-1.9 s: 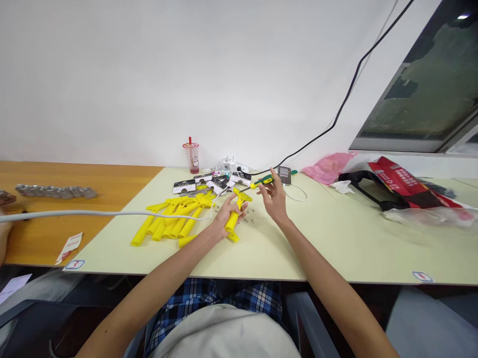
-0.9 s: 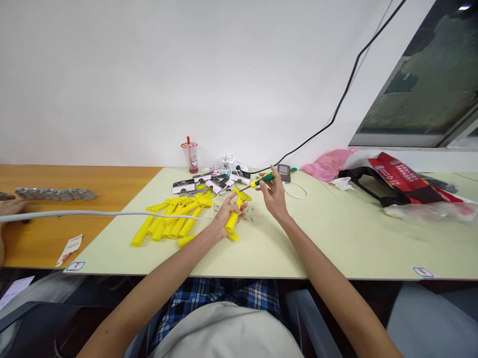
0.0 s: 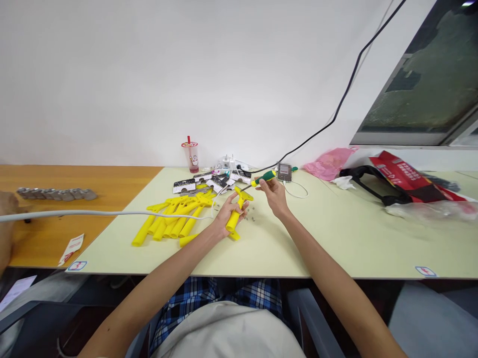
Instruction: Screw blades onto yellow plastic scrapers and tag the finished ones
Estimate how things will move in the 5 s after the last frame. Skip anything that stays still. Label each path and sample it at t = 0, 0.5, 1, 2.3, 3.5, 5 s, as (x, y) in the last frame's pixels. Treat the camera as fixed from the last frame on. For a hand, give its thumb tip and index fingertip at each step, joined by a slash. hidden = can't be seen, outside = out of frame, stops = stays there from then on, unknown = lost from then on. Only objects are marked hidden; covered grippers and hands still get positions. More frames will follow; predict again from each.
green and yellow screwdriver: (258, 181) (259, 182) (260, 181) (261, 181) (252, 197) (262, 186)
left hand: (242, 213)/(239, 190) (242, 213)/(239, 191) (243, 214)/(241, 192) (244, 212)/(240, 190) (236, 205)/(227, 187) (241, 211)/(239, 190)
right hand: (260, 179)/(258, 180) (260, 179)/(259, 180) (260, 178)/(265, 180) (262, 177)/(264, 177) (244, 192)/(251, 194) (263, 177)/(264, 181)

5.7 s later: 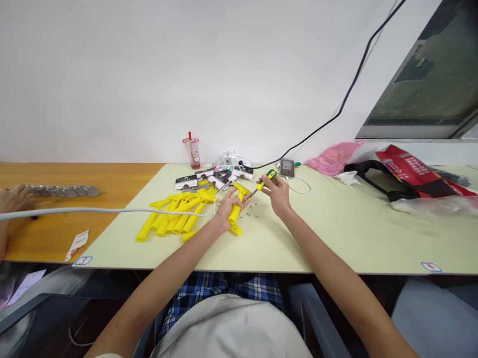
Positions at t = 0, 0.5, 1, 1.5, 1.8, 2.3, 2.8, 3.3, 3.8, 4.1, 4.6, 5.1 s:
green and yellow screwdriver: (262, 183) (265, 182) (260, 185) (251, 191) (253, 188) (264, 179) (264, 180) stops
left hand: (243, 205)/(237, 186) (243, 206)/(237, 186) (239, 203)/(230, 186) (237, 202)/(225, 184) (237, 202)/(226, 185) (239, 202)/(231, 185) (242, 204)/(239, 183) (243, 204)/(239, 182) (243, 204)/(240, 183) (243, 204)/(239, 184) (242, 204)/(238, 182) (241, 202)/(237, 179)
right hand: (264, 173)/(264, 179) (266, 172)/(266, 176) (258, 177)/(260, 178) (247, 185)/(252, 186) (251, 182)/(255, 183) (266, 171)/(269, 173) (265, 172)/(268, 172) (261, 174)/(264, 174) (261, 174)/(264, 174) (259, 178)/(262, 176) stops

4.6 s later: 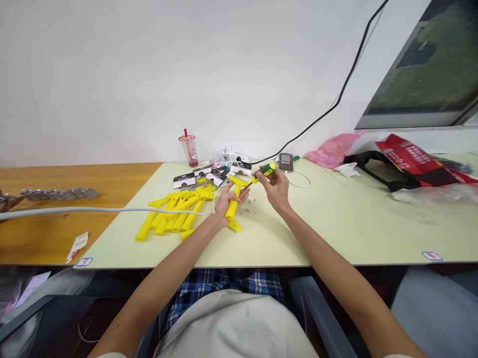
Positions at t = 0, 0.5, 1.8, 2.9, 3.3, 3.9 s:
green and yellow screwdriver: (258, 177) (258, 176) (257, 175) (268, 172) (264, 175) (260, 178)
left hand: (240, 200)/(236, 179) (238, 198)/(234, 176) (239, 198)/(236, 175) (237, 194)/(238, 187) (238, 198)/(239, 192) (239, 201)/(241, 192)
right hand: (257, 174)/(260, 169) (255, 176)/(259, 170) (254, 178)/(256, 173) (267, 166)/(271, 158) (261, 170)/(266, 163) (257, 172)/(261, 167)

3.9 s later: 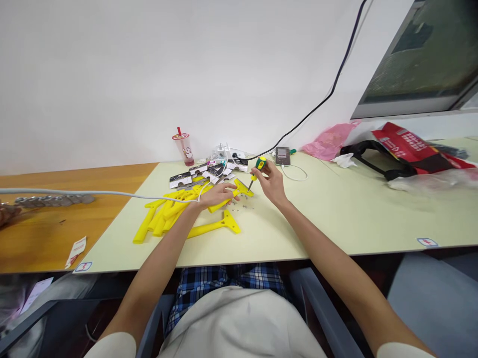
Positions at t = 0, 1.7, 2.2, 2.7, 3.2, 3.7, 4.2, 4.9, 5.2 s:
green and yellow screwdriver: (255, 174) (252, 177) stops
left hand: (236, 198)/(238, 189) (235, 197)/(236, 195) (235, 200)/(235, 199) (234, 200)/(235, 199) (234, 201)/(235, 201) (233, 202)/(235, 199) stops
right hand: (252, 168)/(257, 162) (247, 174)/(250, 161) (245, 177)/(248, 161) (241, 177)/(246, 162) (241, 177)/(246, 160) (242, 179)/(247, 163) (241, 183)/(244, 165) (241, 182)/(244, 165) (245, 180)/(247, 158)

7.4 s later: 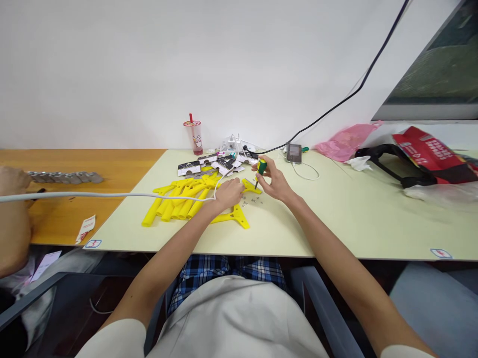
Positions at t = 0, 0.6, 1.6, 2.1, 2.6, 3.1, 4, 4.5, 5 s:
green and yellow screwdriver: (260, 174) (257, 175) (259, 171) (260, 171) (265, 166) stops
yellow plastic scraper: (238, 194) (238, 194) (239, 193) (239, 192) (239, 189) (239, 182) (232, 181) (233, 178) (238, 174)
left hand: (241, 192)/(241, 193) (241, 193)/(241, 193) (243, 192)/(242, 193) (243, 192)/(243, 192) (243, 188)/(243, 189) (242, 184)/(244, 177) (243, 178)/(244, 160) (240, 178)/(243, 157) (237, 177)/(250, 160)
right hand: (256, 175)/(257, 157) (250, 180)/(255, 154) (257, 173)/(257, 153) (257, 172)/(260, 152) (261, 167)/(271, 146) (265, 167)/(277, 148) (266, 163)/(288, 160) (269, 159)/(283, 163) (269, 163)/(272, 162)

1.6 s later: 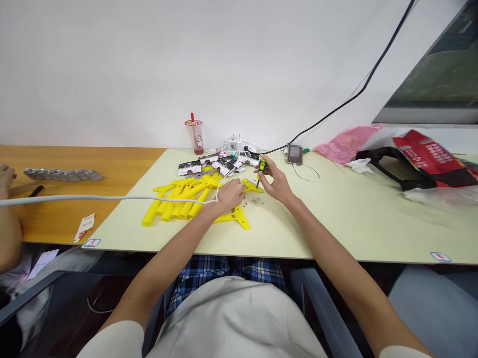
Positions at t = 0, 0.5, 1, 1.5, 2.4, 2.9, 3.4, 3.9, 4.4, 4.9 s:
green and yellow screwdriver: (261, 172) (262, 171) (267, 166) (270, 163) (269, 164) (270, 166) (268, 165) stops
yellow plastic scraper: (240, 193) (240, 192) (240, 189) (240, 182) (234, 181) (234, 178) (240, 175) (239, 172) (231, 177) (231, 181)
left hand: (244, 193)/(243, 193) (244, 192)/(243, 192) (243, 189)/(243, 189) (242, 184)/(245, 177) (244, 178)/(246, 160) (241, 178)/(245, 157) (238, 178)/(252, 160) (239, 177)/(250, 159) (240, 174)/(236, 154) (243, 177)/(239, 162)
right hand: (259, 174)/(259, 154) (259, 172)/(261, 153) (263, 167)/(273, 146) (267, 168)/(280, 149) (268, 164)/(290, 161) (270, 160)/(284, 163) (271, 163)/(274, 163) (270, 165)/(274, 161) stops

